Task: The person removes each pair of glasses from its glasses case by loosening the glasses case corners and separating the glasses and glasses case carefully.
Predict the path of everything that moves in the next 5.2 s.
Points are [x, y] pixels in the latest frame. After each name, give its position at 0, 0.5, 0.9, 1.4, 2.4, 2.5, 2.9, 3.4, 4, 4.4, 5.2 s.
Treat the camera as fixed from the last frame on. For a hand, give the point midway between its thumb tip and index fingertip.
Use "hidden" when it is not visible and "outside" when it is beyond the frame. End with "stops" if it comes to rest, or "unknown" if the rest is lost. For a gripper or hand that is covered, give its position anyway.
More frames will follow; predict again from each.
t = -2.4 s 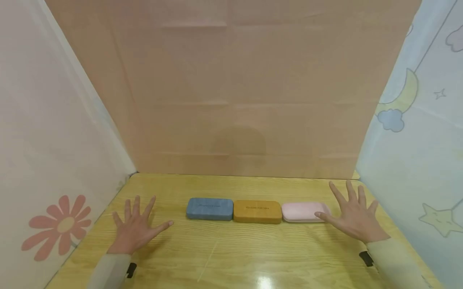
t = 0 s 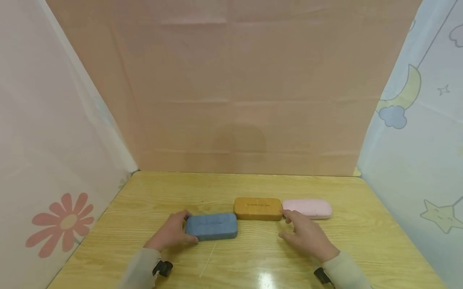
blue glasses case: [211, 226] [234, 236] [250, 238] [250, 239] [250, 239] [250, 238] [250, 238] [250, 238] [250, 238] [251, 237] [253, 232]
left hand: [199, 233] [221, 242] [236, 246] [235, 239] [235, 242] [235, 241] [235, 241] [235, 242] [235, 242] [234, 243] [238, 240]
right hand: [284, 226] [273, 235] [270, 244] [269, 245] [265, 244] [265, 243] [267, 243] [267, 240] [269, 230] [270, 226] [264, 240]

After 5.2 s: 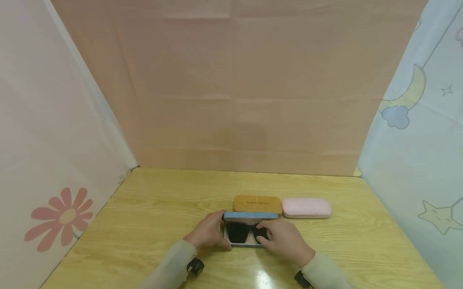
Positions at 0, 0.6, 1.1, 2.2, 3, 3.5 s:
black plastic-framed sunglasses: [250, 231] [251, 231] [250, 231] [250, 230] [262, 234] [291, 236]
right hand: [261, 237] [256, 236] [255, 236] [254, 234] [265, 238] [295, 243]

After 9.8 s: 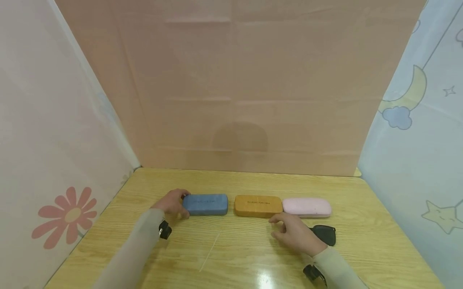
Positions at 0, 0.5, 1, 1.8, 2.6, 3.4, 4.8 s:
orange glasses case: [258, 206] [258, 206] [258, 206] [251, 219] [249, 233] stops
left hand: [192, 208] [192, 203] [192, 202] [223, 226] [232, 237] stops
right hand: [275, 231] [275, 217] [273, 211] [267, 228] [265, 239] [264, 239] [264, 232]

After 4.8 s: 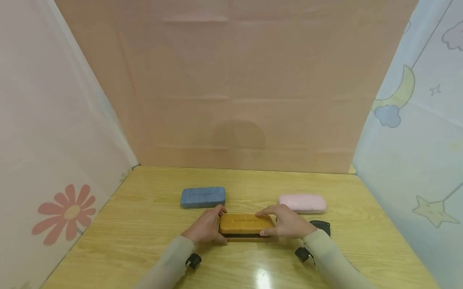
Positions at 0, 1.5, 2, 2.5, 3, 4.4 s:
right hand: [261, 227] [252, 231] [250, 231] [251, 233] [253, 230] [251, 227]

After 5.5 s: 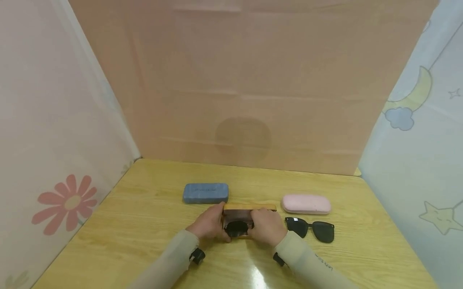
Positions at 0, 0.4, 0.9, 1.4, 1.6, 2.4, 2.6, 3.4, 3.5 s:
metal-framed sunglasses: [248, 228] [248, 229] [248, 227] [258, 224] [258, 228] [261, 230] [264, 229] [273, 231] [275, 231]
right hand: [258, 232] [257, 233] [256, 234] [265, 231] [268, 233] [267, 234] [273, 235] [284, 240] [286, 242]

